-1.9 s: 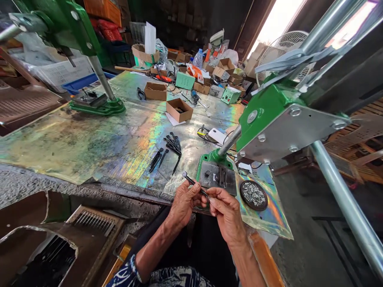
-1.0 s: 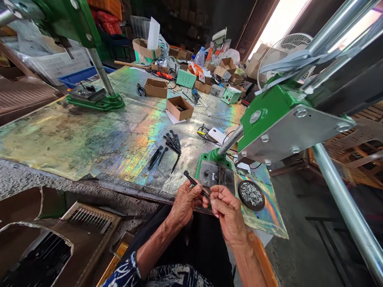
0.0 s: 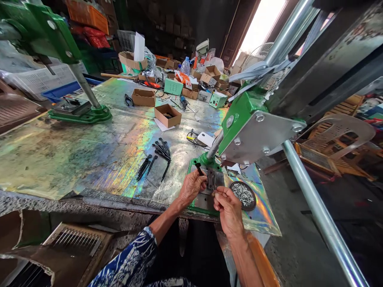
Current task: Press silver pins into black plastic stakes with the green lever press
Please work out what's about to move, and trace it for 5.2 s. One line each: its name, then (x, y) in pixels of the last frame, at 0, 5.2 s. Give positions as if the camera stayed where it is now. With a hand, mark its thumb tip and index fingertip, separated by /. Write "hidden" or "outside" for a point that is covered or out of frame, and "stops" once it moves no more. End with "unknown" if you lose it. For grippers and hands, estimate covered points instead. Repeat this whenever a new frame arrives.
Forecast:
black plastic stake: (201, 173) (175, 178)
left hand: (206, 177)/(206, 179) (164, 175)/(163, 171)
right hand: (216, 192)/(218, 190) (283, 220)/(268, 220)

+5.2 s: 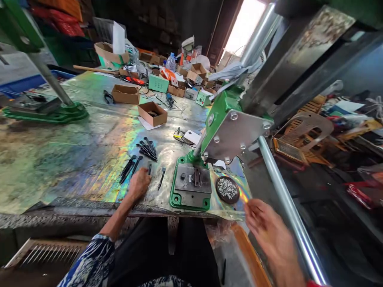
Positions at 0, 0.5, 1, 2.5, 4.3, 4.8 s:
black plastic stake: (149, 171) (149, 181) (161, 187) (178, 198) (193, 167) (196, 170)
left hand: (150, 176)/(149, 173) (156, 186)/(154, 184) (167, 191)/(166, 189) (183, 202)/(185, 199) (193, 174)/(195, 173) (195, 175)/(199, 175)
right hand: (260, 210)/(249, 211) (230, 196)/(230, 196) (230, 196)/(229, 197) (189, 213)/(191, 219) unknown

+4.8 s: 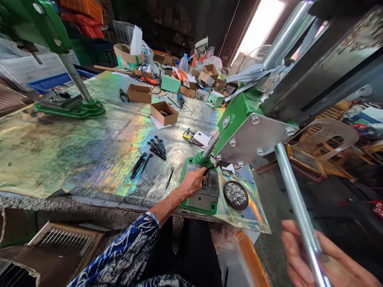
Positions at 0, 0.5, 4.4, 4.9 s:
black plastic stake: (205, 172) (210, 173) (167, 177) (167, 177)
black plastic stake: hidden hidden (151, 165) (158, 175)
steel press lever with red grip: hidden (277, 203) hidden (308, 216)
left hand: (204, 177)/(207, 177) (205, 179)/(208, 177) (153, 173)/(153, 170) (162, 180)/(160, 181)

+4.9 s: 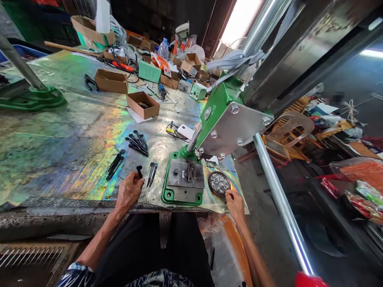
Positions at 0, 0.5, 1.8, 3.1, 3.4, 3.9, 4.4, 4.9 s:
black plastic stake: (139, 173) (137, 177) (136, 178) (168, 189) (174, 192) (172, 193) (171, 190) (179, 177)
left hand: (144, 178)/(141, 179) (143, 181)/(141, 180) (144, 181)/(142, 179) (176, 191)/(175, 189) (179, 195)/(180, 192) (178, 196)/(179, 194) (180, 196)/(180, 194) (185, 181)/(187, 181)
right hand: (225, 192)/(225, 192) (224, 191)/(223, 189) (223, 189)/(223, 190) (196, 199)/(196, 204) (190, 203)/(190, 209) (189, 205)/(189, 209) (187, 203)/(188, 208) (189, 191)/(188, 186)

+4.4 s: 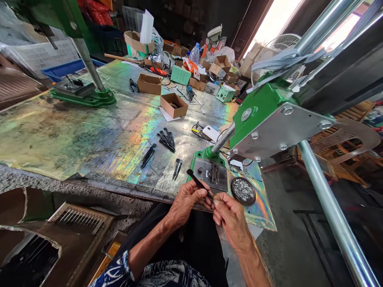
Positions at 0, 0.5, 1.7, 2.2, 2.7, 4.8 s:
black plastic stake: (200, 184) (207, 174) (212, 162) (215, 166) (220, 165) (167, 165)
steel press lever with red grip: (334, 210) (334, 210) (338, 208) (309, 198) (287, 191) hidden
left hand: (210, 191)/(209, 190) (211, 179)/(214, 179) (211, 168)/(213, 168) (214, 170)/(217, 169) (214, 173)/(218, 170) (163, 178)/(166, 174)
right hand: (215, 199)/(214, 205) (217, 189)/(214, 184) (355, 246)/(311, 214) unknown

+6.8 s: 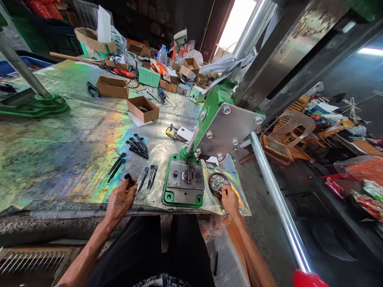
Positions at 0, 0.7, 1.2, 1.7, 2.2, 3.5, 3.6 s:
black plastic stake: (130, 180) (126, 181) (142, 180) (161, 184) (172, 186) (162, 190) (163, 190)
left hand: (136, 186)/(135, 182) (137, 185)/(135, 183) (156, 185)/(151, 184) (173, 187)/(169, 186) (179, 190)/(178, 190) (172, 190)/(170, 191) (172, 190)/(170, 192)
right hand: (221, 187)/(222, 190) (223, 185)/(223, 187) (221, 185)/(223, 189) (221, 188)/(222, 190) (186, 199)/(188, 202) (179, 199)/(180, 195) (179, 199)/(180, 195)

